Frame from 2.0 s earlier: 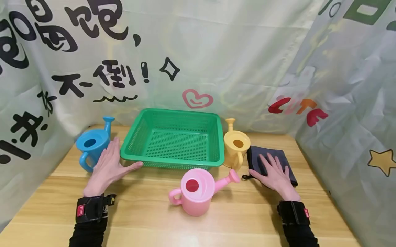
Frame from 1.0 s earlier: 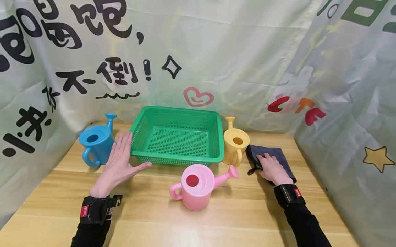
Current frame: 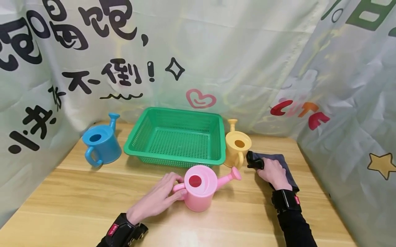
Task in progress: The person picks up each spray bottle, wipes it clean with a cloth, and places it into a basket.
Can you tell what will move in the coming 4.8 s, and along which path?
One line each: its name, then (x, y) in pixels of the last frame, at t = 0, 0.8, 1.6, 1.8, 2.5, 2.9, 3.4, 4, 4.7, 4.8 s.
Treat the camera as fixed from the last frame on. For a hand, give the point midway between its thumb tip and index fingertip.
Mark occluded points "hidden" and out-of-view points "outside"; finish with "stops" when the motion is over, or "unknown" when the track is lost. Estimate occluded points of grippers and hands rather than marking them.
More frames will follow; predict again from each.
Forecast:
pink watering can: (200, 189) (202, 185) (203, 163) (203, 153) (206, 142) (198, 125) (196, 128) (201, 138) (201, 139) (204, 141)
dark gray and green cloth: (272, 165) (269, 169) (277, 153) (262, 152) (234, 138) (222, 147) (222, 144) (228, 142) stops
left hand: (188, 189) (186, 188) (179, 171) (182, 167) (193, 159) (197, 157) (199, 159) (204, 163) (204, 166) (203, 168)
right hand: (265, 167) (267, 169) (293, 151) (276, 152) (229, 147) (204, 157) (207, 156) (216, 154) (217, 152) (223, 149)

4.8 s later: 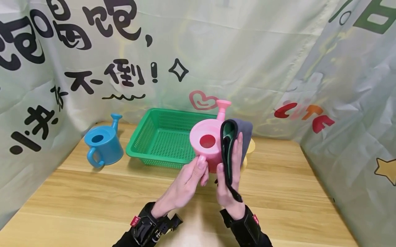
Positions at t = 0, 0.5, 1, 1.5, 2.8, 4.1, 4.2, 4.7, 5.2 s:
pink watering can: (209, 144) (203, 129) (208, 144) (207, 140) (194, 135) (195, 143) (198, 145) (197, 143) (204, 145)
dark gray and green cloth: (235, 146) (229, 150) (233, 146) (236, 144) (221, 151) (221, 147) (223, 148) (223, 148) (229, 152)
left hand: (208, 171) (208, 152) (205, 171) (191, 165) (193, 162) (197, 167) (197, 168) stops
right hand: (229, 153) (207, 165) (233, 149) (239, 146) (205, 166) (217, 157) (224, 153) (215, 161) (235, 148)

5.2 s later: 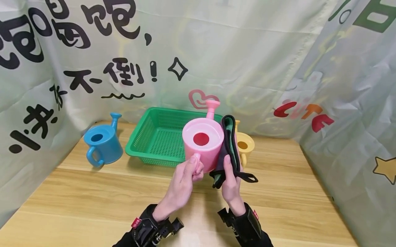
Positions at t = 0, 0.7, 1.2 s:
pink watering can: (203, 144) (195, 138) (196, 141)
dark gray and green cloth: (228, 151) (226, 159) (224, 160)
left hand: (198, 169) (176, 161) (175, 159)

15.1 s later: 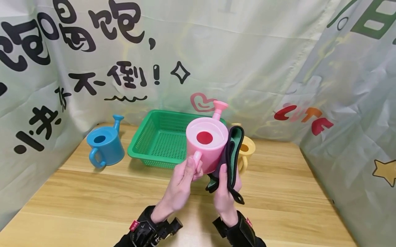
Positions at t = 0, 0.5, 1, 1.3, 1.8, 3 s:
pink watering can: (207, 144) (209, 146) (215, 150) stops
dark gray and green cloth: (230, 158) (232, 162) (243, 157) (243, 158) (243, 160) (240, 164)
left hand: (199, 168) (211, 177) (222, 184) (222, 183) (225, 184) (216, 184)
right hand: (228, 160) (227, 163) (246, 146) (240, 148) (241, 149) (244, 143)

